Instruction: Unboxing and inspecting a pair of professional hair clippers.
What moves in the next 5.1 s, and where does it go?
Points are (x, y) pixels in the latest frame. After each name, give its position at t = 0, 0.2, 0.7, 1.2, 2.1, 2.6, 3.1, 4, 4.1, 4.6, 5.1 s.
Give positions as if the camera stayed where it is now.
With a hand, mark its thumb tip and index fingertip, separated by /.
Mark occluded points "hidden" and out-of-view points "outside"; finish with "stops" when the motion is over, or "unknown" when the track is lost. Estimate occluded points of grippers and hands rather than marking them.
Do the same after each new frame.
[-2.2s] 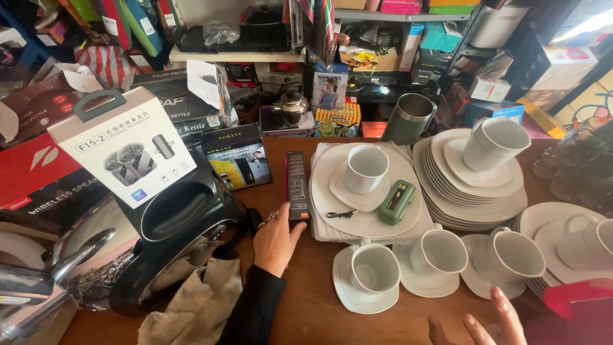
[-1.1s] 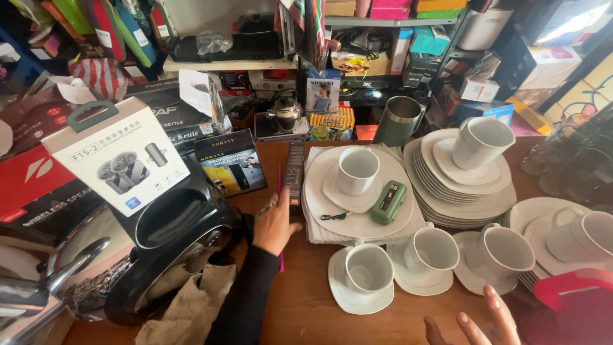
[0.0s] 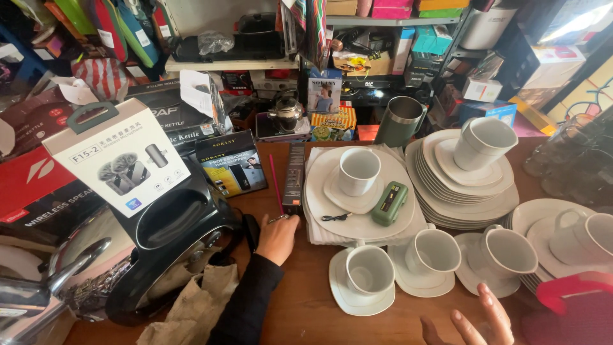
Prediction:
pink straw: (278, 195) (280, 203) (275, 211) stops
Sokany hair clipper box: (232, 165) (232, 165) (232, 159) (239, 166) (276, 174) (292, 308) (295, 310) (309, 303) (305, 303) (306, 318) (314, 327)
left hand: (284, 231)/(293, 231) (283, 214)/(286, 211) (267, 177)/(229, 143) (228, 169)/(225, 139) (285, 176)/(247, 147) (297, 312)/(272, 270) (311, 341)/(286, 283) (286, 314)/(286, 275) (288, 313)/(288, 280) (289, 326)/(294, 295) (303, 323)/(306, 296)
right hand: (426, 312)/(454, 311) (429, 314)/(457, 311) (428, 312)/(456, 309) (421, 306)/(450, 305) (433, 316)/(466, 320) (379, 344)/(383, 326) outside/(304, 306) (304, 328)/(306, 275) (303, 323)/(304, 274) (314, 333)/(308, 271) (306, 323)/(306, 284)

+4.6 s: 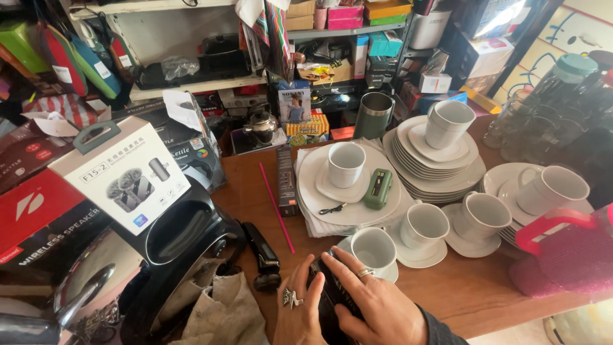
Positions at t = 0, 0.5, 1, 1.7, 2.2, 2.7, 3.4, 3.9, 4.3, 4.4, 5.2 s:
Sokany hair clipper box: (332, 295) (341, 301) (340, 300) (352, 300) (326, 293) (315, 283) (319, 284) (317, 285) stops
left hand: (319, 305)/(319, 274) (330, 301)/(330, 275) (339, 300)/(343, 294) (338, 307)/(343, 288) (341, 327)/(326, 284) (333, 329)/(306, 282) (328, 336)/(309, 271) (309, 324)/(289, 250) (309, 313)/(283, 246) (328, 338)/(282, 242) (335, 332)/(281, 245)
right hand: (340, 310)/(324, 255) (333, 300)/(326, 264) (335, 291)/(349, 277) (356, 271)/(367, 279) (342, 260)/(337, 244) (351, 290)/(329, 289) (341, 329)/(336, 310) (334, 333)/(335, 319) (334, 334)/(333, 322) (335, 333)/(334, 320) (336, 327)/(342, 312)

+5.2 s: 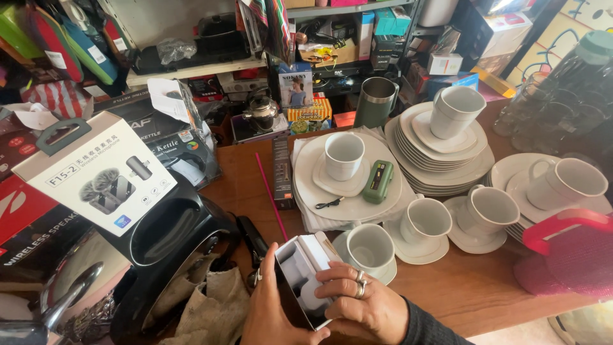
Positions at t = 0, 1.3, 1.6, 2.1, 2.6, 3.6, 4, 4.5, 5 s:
Sokany hair clipper box: (304, 283) (282, 255) (282, 252) (278, 255) (279, 253) (264, 255) (273, 250) (293, 231) (299, 235)
white plastic tray with black cord: hidden hidden hidden hidden hidden (336, 269) (351, 273) (356, 274) (344, 293)
orange hair clipper: hidden hidden hidden hidden hidden hidden hidden (352, 264) (351, 282)
left hand: (327, 331)/(273, 241) (336, 306)/(304, 279) (346, 293)/(304, 279) (346, 302)/(314, 278) (344, 294)/(326, 278) (307, 292)/(304, 290) (321, 297)/(317, 297) (338, 288)/(295, 284) (249, 254)/(265, 231)
right hand: (326, 328)/(332, 313) (332, 315)/(333, 274) (347, 281)/(345, 264) (345, 272)/(338, 264) (343, 261)/(348, 262) (347, 293)/(358, 253) (351, 298)/(352, 272) (355, 285)/(354, 251) (352, 285)/(355, 251)

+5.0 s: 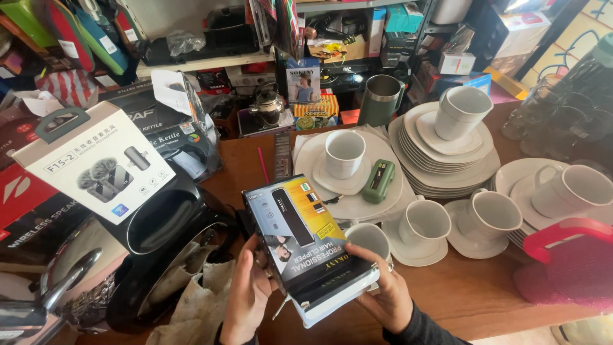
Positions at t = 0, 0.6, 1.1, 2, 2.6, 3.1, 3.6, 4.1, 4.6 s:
Sokany hair clipper box: (297, 235) (295, 230) (280, 208) (287, 209) (309, 256) (309, 289) (331, 294) (336, 297) (321, 292)
white plastic tray with black cord: (337, 298) (331, 314) (316, 315) (297, 300) stops
orange hair clipper: (342, 290) (340, 309) (327, 310) (305, 291) stops
left hand: (246, 251)/(264, 229) (270, 236)/(259, 213) (255, 212)/(245, 192) (253, 208)/(249, 191) outside/(242, 279) (272, 284)/(248, 244) (299, 277)/(291, 249) (303, 279)/(288, 236) (281, 276)/(280, 249)
right hand: (348, 288)/(353, 254) (351, 309)/(361, 309) (355, 339)/(359, 330) (337, 332)/(344, 312) (391, 247)/(352, 223) (344, 277)/(345, 230) (365, 263)/(379, 220) (365, 247)/(350, 249) (345, 280)/(351, 220)

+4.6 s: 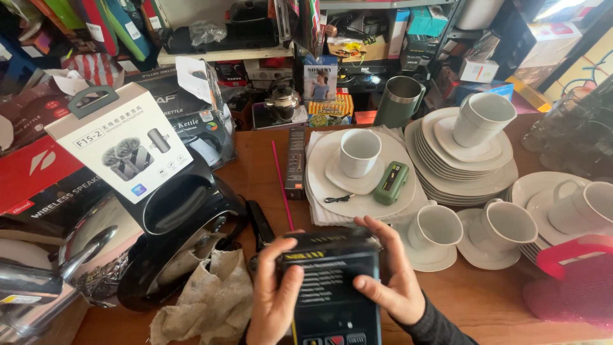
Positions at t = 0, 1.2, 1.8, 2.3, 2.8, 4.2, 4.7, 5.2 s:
Sokany hair clipper box: (333, 290) (254, 143) (260, 158) stops
white plastic tray with black cord: (312, 296) (312, 296) (312, 284) (315, 287) (315, 287) (299, 299) (311, 304) (304, 299)
orange hair clipper: (325, 288) (325, 288) (323, 283) (326, 286) (326, 286) (306, 308) (309, 313) (303, 310)
left hand: (295, 271)/(295, 244) (271, 162)/(253, 152) (290, 258)/(284, 249) (277, 271)/(271, 261) (271, 253)/(265, 245) (267, 296)/(269, 286) (295, 261)/(301, 255) (270, 321)/outside
right hand: (360, 281)/(368, 220) (376, 278)/(386, 238) (348, 322)/(341, 306) (356, 326)/(350, 303) (356, 339)/(351, 311) (344, 323)/(334, 304) (345, 334)/(339, 320) (353, 309)/(344, 306)

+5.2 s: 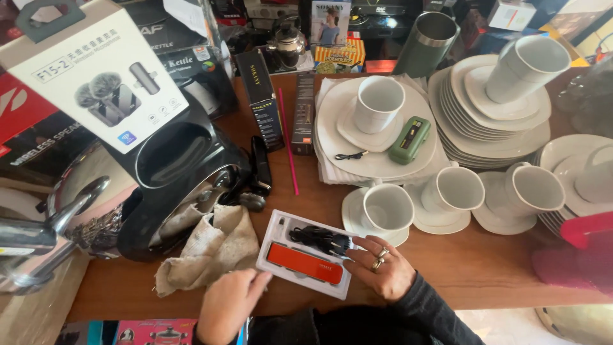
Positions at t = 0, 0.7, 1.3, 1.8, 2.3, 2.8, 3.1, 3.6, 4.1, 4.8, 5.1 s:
white plastic tray with black cord: (307, 254) (314, 238) (317, 236) (323, 231) (322, 223) (331, 223) (307, 211) stops
orange hair clipper: (305, 264) (305, 234) (307, 218) (306, 218) (293, 216) (304, 222) (318, 218) (332, 217) (323, 226) stops
left hand: (270, 273)/(253, 298) (289, 243)/(281, 227) (320, 227)/(294, 228) (314, 224)/(297, 219) (289, 222)/(293, 205) (291, 215)/(319, 208) (316, 228)/(313, 196) (327, 233)/(320, 199) (315, 224)/(324, 209) (316, 223)/(325, 214) (322, 227)/(329, 215)
right hand: (357, 265)/(347, 262) (339, 290)/(332, 283) (336, 282)/(331, 276) (337, 279)/(333, 273) (340, 278)/(336, 268) (339, 268)/(333, 266) (335, 283)/(334, 251) (336, 258)/(338, 221) (341, 258)/(320, 242) (326, 271)/(321, 245) (325, 271)/(321, 238)

